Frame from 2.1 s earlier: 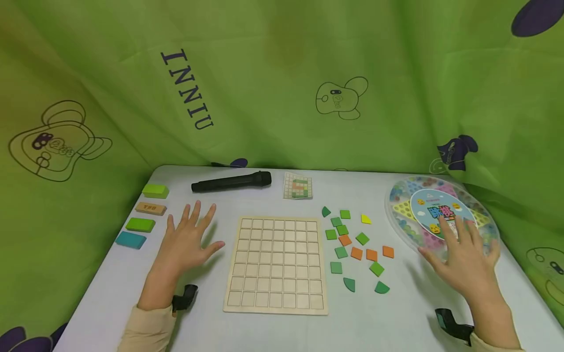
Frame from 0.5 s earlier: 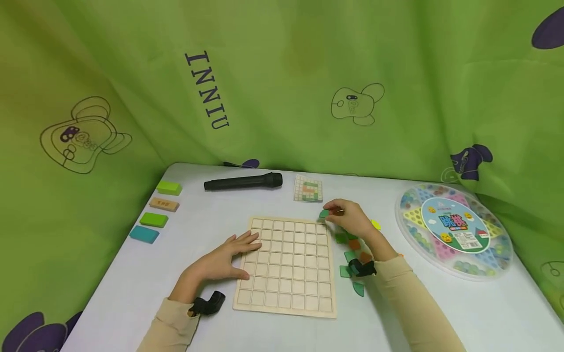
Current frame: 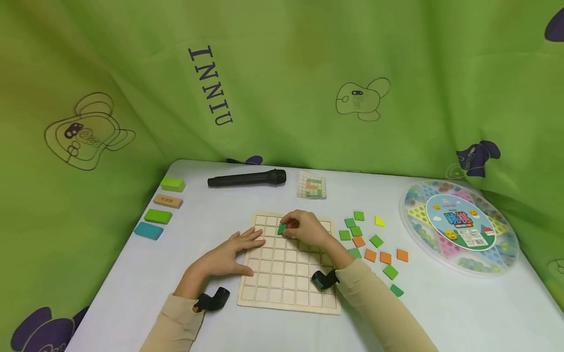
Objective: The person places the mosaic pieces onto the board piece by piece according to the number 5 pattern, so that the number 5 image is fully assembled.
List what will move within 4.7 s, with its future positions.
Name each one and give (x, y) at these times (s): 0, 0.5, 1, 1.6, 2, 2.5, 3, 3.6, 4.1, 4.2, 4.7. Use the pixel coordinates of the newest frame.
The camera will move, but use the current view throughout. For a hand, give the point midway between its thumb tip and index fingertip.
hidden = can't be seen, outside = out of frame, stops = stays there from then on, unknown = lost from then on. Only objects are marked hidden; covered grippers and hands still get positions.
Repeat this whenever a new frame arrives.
orange square tile: (359, 242) (359, 242) (359, 242) (359, 242) (359, 242) (360, 241) (354, 236) (292, 233) (282, 242) stops
right hand: (281, 229) (280, 234) (280, 234) (317, 230) (357, 240) (359, 243) (353, 238) (291, 235) (279, 244) (279, 245) (296, 240)

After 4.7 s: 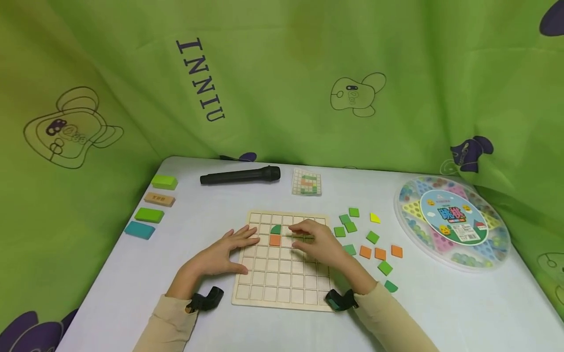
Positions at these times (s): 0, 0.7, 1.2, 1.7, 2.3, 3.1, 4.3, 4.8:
orange square tile: (365, 252) (366, 251) (367, 249) (330, 246) (277, 251) stops
right hand: (291, 238) (366, 251) (367, 250) (329, 247) (276, 253) (274, 253) (384, 251) (382, 252)

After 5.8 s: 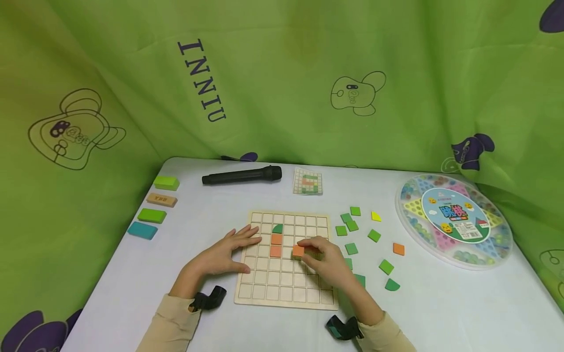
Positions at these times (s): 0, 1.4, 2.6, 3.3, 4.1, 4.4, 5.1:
orange square tile: (398, 249) (398, 249) (400, 249) (344, 250) (300, 252) stops
right hand: (299, 253) (328, 242) (401, 249) (343, 252) (299, 254) (299, 254) (352, 212)

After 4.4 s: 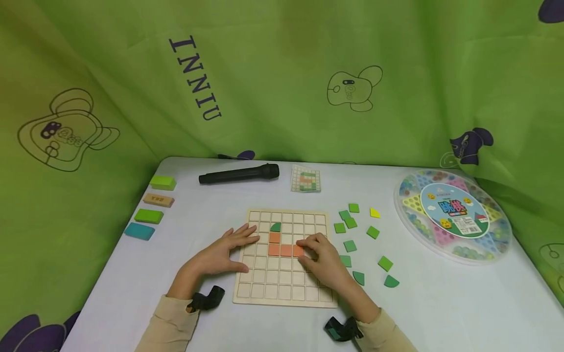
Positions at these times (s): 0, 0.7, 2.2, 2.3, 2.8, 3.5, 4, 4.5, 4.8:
light green square tile: (353, 207) (353, 207) (292, 218) (288, 222) (287, 227) stops
right hand: (298, 253) (351, 209) (291, 219) (287, 223) (284, 229) (326, 215) (354, 222) (353, 223) (347, 221)

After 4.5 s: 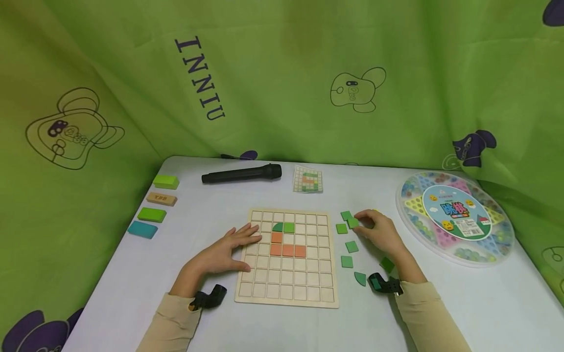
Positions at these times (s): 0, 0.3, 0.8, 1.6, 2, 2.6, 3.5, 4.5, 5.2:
light green square tile: (353, 223) (347, 221) (316, 220) (301, 228) stops
dark green square tile: (346, 215) (346, 215) (346, 215) (346, 215) (346, 215) (346, 215) (319, 225) (312, 229) (312, 229)
right hand: (355, 223) (349, 222) (316, 222) (301, 231) (312, 222) (349, 213) (320, 226) (353, 210) (376, 214)

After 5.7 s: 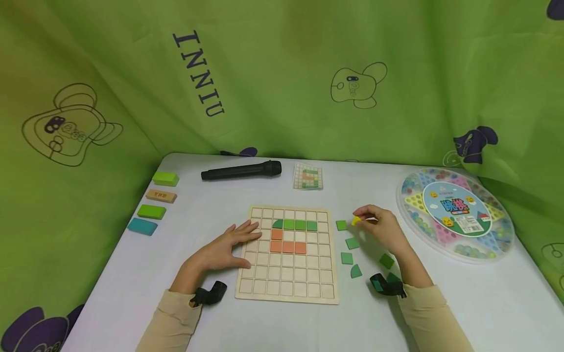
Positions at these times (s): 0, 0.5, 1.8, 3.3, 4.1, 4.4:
yellow quarter-circle tile: (356, 220) (312, 246) stops
light green square tile: (341, 225) (341, 225) (342, 225) (313, 261) stops
right hand: (355, 220) (311, 246) (344, 226) (314, 262) (354, 244) (347, 247)

